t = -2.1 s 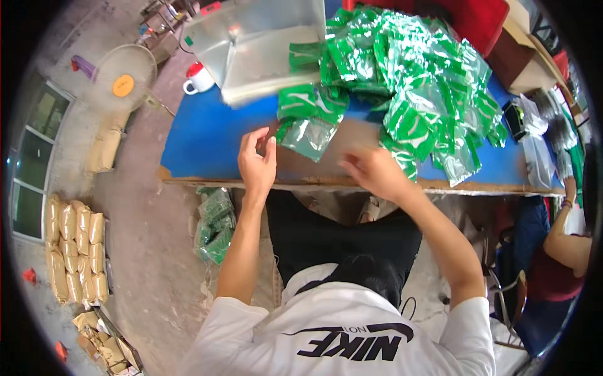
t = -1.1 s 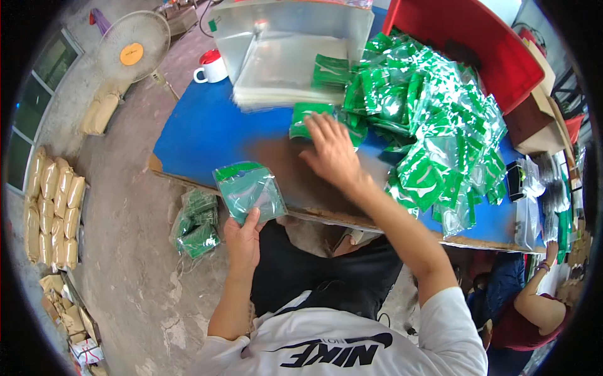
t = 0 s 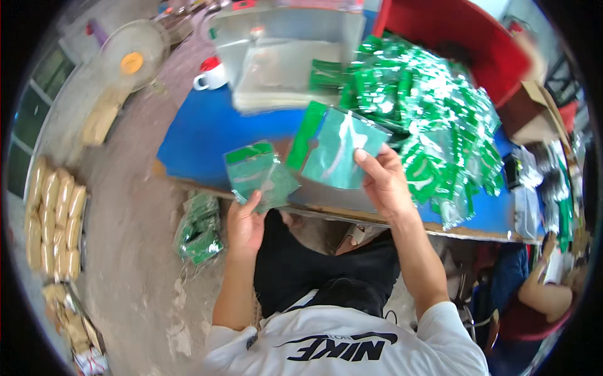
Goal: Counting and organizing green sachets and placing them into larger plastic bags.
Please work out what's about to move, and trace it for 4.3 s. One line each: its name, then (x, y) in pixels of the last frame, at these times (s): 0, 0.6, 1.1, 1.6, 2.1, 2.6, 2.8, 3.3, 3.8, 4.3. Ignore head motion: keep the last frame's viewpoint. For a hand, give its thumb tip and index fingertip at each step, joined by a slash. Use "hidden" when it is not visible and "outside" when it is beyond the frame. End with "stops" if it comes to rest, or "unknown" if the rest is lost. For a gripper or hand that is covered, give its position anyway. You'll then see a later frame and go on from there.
thick stack of green sachets: (326, 76) (326, 76) (326, 76) (326, 76) (326, 76) (326, 76) (322, 76) (331, 69) (292, 88) (336, 166)
thin bunch of green sachets: (256, 175) (245, 181) (345, 208) (418, 201) (368, 155) (347, 147) (342, 152) (333, 154) (340, 145) (306, 160)
green sachet: (339, 148) (413, 250) hidden hidden hidden hidden hidden hidden hidden hidden
left hand: (256, 192)/(253, 179) (244, 200)/(247, 188) (349, 229)/(344, 206) (261, 270)/(247, 272) (267, 298)/(261, 299) (303, 65)/(289, 76) (314, 66)/(304, 75) (325, 69)/(323, 74) (253, 104)/(264, 97) (286, 163)/(308, 148)
right hand: (351, 153)/(348, 138) (418, 245)/(414, 241) (395, 279)/(377, 236) (417, 222)/(415, 212) (362, 195)/(368, 183) (341, 169)/(345, 165) (339, 170)/(344, 163) (334, 172)/(338, 161) (341, 164)/(355, 148) (320, 176)/(328, 152)

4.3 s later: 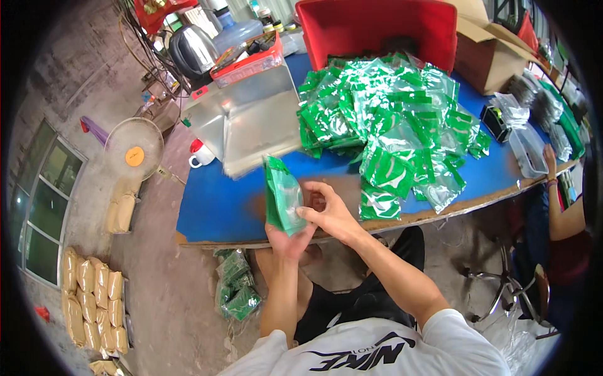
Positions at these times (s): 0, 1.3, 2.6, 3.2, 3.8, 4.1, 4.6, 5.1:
thick stack of green sachets: (283, 196) (304, 189) (320, 239) (299, 245) (323, 244) (328, 246) (322, 242) (329, 238)
green sachet: (381, 203) (381, 203) (355, 208) (427, 238) hidden hidden hidden hidden
green sachet: (388, 169) (388, 169) (388, 169) (388, 169) (369, 192) (375, 201) (349, 230) hidden
green sachet: hidden hidden hidden hidden (413, 171) (413, 171) (408, 171) (380, 171)
left hand: (271, 206)/(283, 189) (311, 210)/(285, 172) (316, 262)/(332, 238) (282, 264)/(290, 249) (317, 264)/(313, 248) (318, 273)/(334, 237) (323, 262)/(320, 246) (315, 270)/(334, 245)
right hand: (298, 208)/(304, 186) (314, 207)/(323, 171) (365, 218)/(363, 209) (435, 234)/(429, 231) (366, 239)/(371, 202) (386, 207)/(382, 208) (382, 180)/(395, 172) (397, 191)/(402, 187)

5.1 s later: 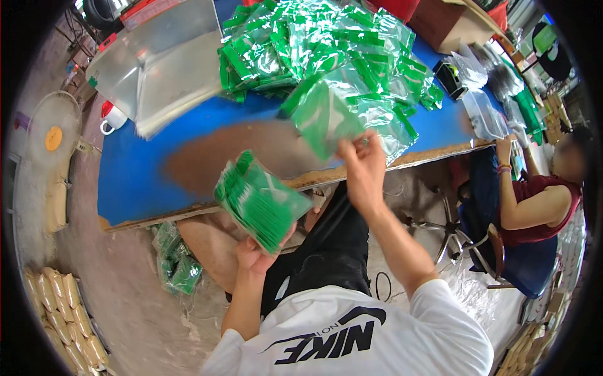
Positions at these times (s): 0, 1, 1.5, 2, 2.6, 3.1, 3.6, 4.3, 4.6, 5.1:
thick stack of green sachets: (261, 202) (247, 209) (232, 215) (256, 207) (247, 194) (223, 198) (252, 202) (226, 211) (240, 194) (231, 161)
green sachet: hidden (322, 121) (293, 172) (263, 218) (284, 202) (369, 221) hidden hidden hidden hidden
green sachet: hidden (301, 105) (301, 105) (301, 105) (301, 105) (301, 105) (301, 105) (291, 107) (260, 133) (241, 166)
left hand: (250, 241)/(268, 206) (242, 237)/(242, 214) (222, 249)/(222, 224) (234, 214)/(254, 206) (264, 222)/(255, 199) (204, 217)/(213, 205) (245, 227)/(239, 205) (214, 242)/(221, 214) (247, 214)/(234, 193) (257, 185)/(244, 165)
right hand: (341, 139)/(347, 135) (299, 167)/(312, 133) (310, 195)/(293, 174) (283, 262)/(265, 225) (282, 193)/(282, 177) (366, 212)/(362, 211) (365, 156)/(390, 131) (304, 128)/(297, 115) (296, 141)/(303, 111) (273, 169)/(293, 118)

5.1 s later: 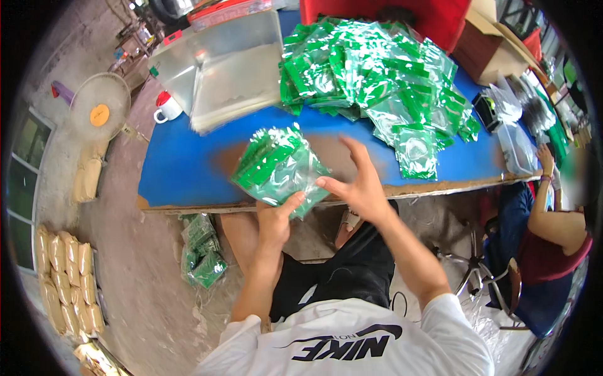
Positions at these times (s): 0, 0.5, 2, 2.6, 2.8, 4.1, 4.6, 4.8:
thick stack of green sachets: (280, 169) (303, 162) (291, 209) (298, 205) (295, 213) (272, 160) (297, 155) (303, 143)
green sachet: (416, 152) (416, 152) (325, 187) hidden hidden hidden hidden hidden
green sachet: hidden hidden (378, 127) (378, 131) (318, 177) hidden hidden hidden
left hand: (302, 194)/(291, 175) (309, 178)/(276, 128) (285, 226)/(286, 210) (290, 230)/(294, 210) (288, 237)/(288, 218) (299, 206)/(281, 169) (310, 188)/(281, 132) (308, 174)/(254, 126)
right hand: (319, 181)/(341, 137) (311, 181)/(326, 132) (343, 205)/(337, 193) (353, 159)/(364, 144) (337, 204)/(337, 196) (305, 205)/(332, 127) (304, 184)/(318, 138) (307, 177)/(322, 136)

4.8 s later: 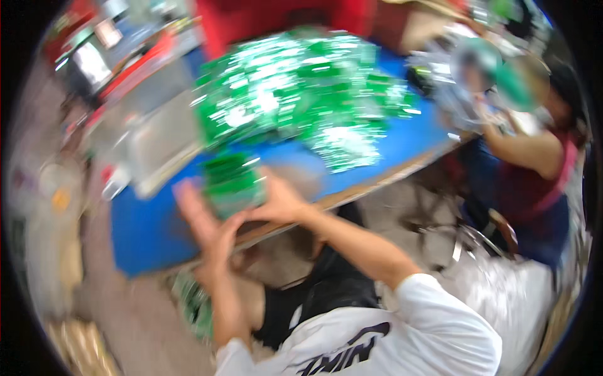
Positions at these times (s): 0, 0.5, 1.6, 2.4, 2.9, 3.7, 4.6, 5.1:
thick stack of green sachets: (233, 183) (230, 180) hidden (234, 177) (227, 180) (218, 185) (226, 191) (219, 237)
left hand: (243, 214)/(182, 185) (162, 367)/(179, 281) (167, 347)/(178, 270) (166, 338)/(197, 245) (181, 354)/(184, 265) (229, 210)/(214, 186) (237, 199)/(223, 186) (215, 237)/(228, 224)

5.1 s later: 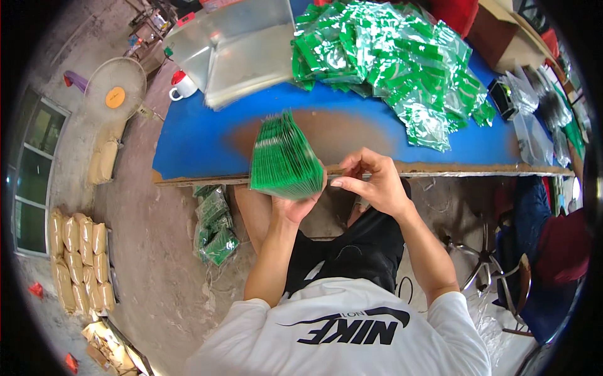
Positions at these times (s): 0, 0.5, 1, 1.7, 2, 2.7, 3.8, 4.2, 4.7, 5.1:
left hand: (280, 159)/(300, 151) (286, 162)/(304, 156) (282, 164)/(301, 157) (277, 168)/(298, 158) (278, 168)/(299, 157) (276, 169)/(298, 156) (275, 169)/(297, 157) (272, 172)/(294, 159) (263, 170)/(298, 157) (258, 172)/(295, 157)
right hand: (336, 181)/(343, 166) (335, 181)/(336, 172) (337, 185)/(321, 177) (320, 194)/(323, 178) (327, 187)/(319, 176) (314, 199)/(320, 184) (313, 197)/(309, 186) (304, 205)/(303, 189) (306, 200)/(298, 189) (292, 207)/(297, 189)

